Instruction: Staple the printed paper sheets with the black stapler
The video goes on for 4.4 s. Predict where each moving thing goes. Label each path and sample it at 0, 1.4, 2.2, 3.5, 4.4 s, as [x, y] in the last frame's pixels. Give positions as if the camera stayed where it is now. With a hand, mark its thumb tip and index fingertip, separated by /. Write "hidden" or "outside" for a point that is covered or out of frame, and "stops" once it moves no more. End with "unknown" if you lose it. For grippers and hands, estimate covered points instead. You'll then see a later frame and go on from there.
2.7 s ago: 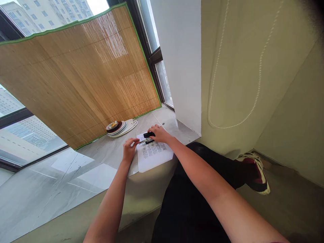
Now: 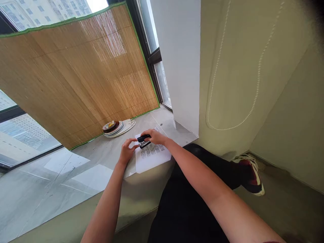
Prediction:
black stapler: [144, 140] [158, 143] [158, 143] [146, 138] [143, 140]
left hand: [138, 144]/[137, 142] [119, 149]/[120, 149] [118, 152]/[122, 149] [137, 144]/[140, 140] [141, 148]/[137, 140]
right hand: [145, 139]/[141, 136] [150, 133]/[149, 130] [138, 141]/[135, 142] [149, 134]/[151, 135] [146, 138]/[145, 135]

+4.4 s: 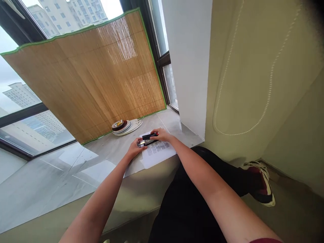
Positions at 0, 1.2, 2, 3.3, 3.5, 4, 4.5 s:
black stapler: [149, 139] [151, 131] [158, 137] [158, 137] [158, 137] [150, 139] [149, 140]
left hand: [147, 147]/[143, 138] [129, 143]/[128, 137] [139, 143]/[139, 140] [135, 141]/[135, 139] [135, 144]/[135, 142] [134, 141]/[135, 140] [134, 141]/[134, 139]
right hand: [152, 138]/[152, 134] [153, 137]/[151, 131] [140, 143]/[139, 146] [166, 126]/[162, 126] [157, 129]/[154, 130] [150, 143]/[148, 139] [150, 145]/[148, 141]

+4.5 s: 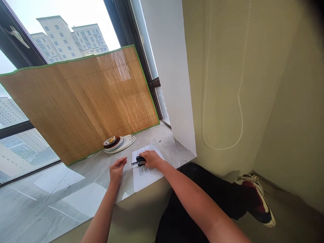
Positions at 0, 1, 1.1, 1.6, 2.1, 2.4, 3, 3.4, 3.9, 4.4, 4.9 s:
black stapler: [142, 161] [143, 161] [143, 161] [140, 163] [141, 162] [141, 162] [142, 163] [141, 161] [161, 143] [157, 144] [154, 146]
left hand: [127, 160]/[127, 158] [129, 159]/[129, 157] [130, 160]/[130, 158] [134, 164]/[133, 162] [136, 165]/[134, 164] [136, 165]/[135, 164] [137, 167]/[135, 161] [137, 164]/[133, 162] [151, 156]/[151, 156] [156, 165]/[161, 156] [158, 166]/[161, 158]

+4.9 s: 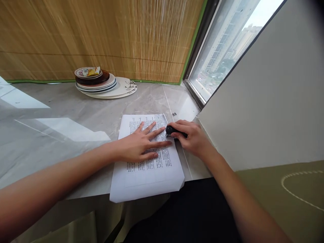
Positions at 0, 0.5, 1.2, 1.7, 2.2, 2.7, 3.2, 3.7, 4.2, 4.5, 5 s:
black stapler: [175, 132] [174, 132] [178, 132] [185, 124] stops
printed paper sheets: [146, 155] [146, 155] [146, 155] [146, 155] [145, 157] [142, 158] [139, 158] [140, 157] [142, 158] stops
left hand: [159, 158]/[168, 145] [159, 158]/[167, 146] [158, 157]/[169, 145] [158, 156]/[166, 138] [154, 147]/[167, 138] [154, 143]/[163, 141] [154, 141]/[167, 134] [156, 140]/[168, 130] [158, 136]/[167, 126] [161, 140]/[169, 128] [161, 140]/[166, 123]
right hand: [173, 132]/[165, 130] [172, 132]/[164, 132] [179, 135]/[172, 127] [189, 129]/[188, 123] [188, 130]/[188, 123] stops

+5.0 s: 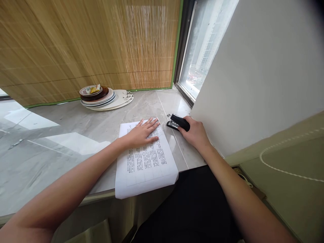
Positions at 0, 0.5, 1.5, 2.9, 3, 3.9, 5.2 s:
black stapler: [179, 124] [179, 123] [179, 124] [159, 137] [162, 138] [119, 142] [147, 126]
printed paper sheets: [145, 156] [145, 156] [145, 156] [162, 158] stops
left hand: [159, 139]/[162, 123] [159, 142]/[159, 121] [149, 126]/[150, 122] [121, 107]/[122, 108] [121, 107]/[122, 108] [90, 97]/[89, 114] [134, 120]/[138, 120]
right hand: [179, 127]/[180, 123] [179, 127]/[180, 123] [179, 128]/[180, 123] [158, 142]/[161, 139] [164, 130]/[167, 133] [116, 135]/[109, 137] [149, 128]/[141, 121]

